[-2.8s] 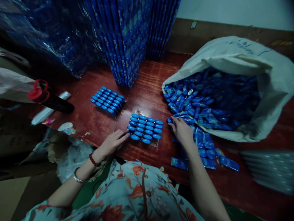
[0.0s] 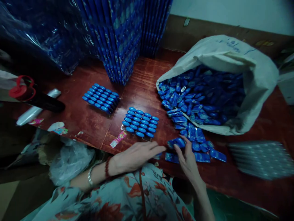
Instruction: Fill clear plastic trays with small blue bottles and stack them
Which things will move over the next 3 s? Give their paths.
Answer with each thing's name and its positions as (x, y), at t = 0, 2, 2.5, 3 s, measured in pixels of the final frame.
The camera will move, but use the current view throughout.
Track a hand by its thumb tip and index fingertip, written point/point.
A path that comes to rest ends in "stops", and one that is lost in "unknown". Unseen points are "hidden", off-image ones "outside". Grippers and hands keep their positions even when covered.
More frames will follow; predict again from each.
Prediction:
clear tray of blue bottles: (140, 123) (135, 119) (140, 122) (97, 96)
right hand: (176, 144)/(178, 136) (140, 120)/(146, 107) (157, 125)/(158, 119) (113, 106)/(120, 95)

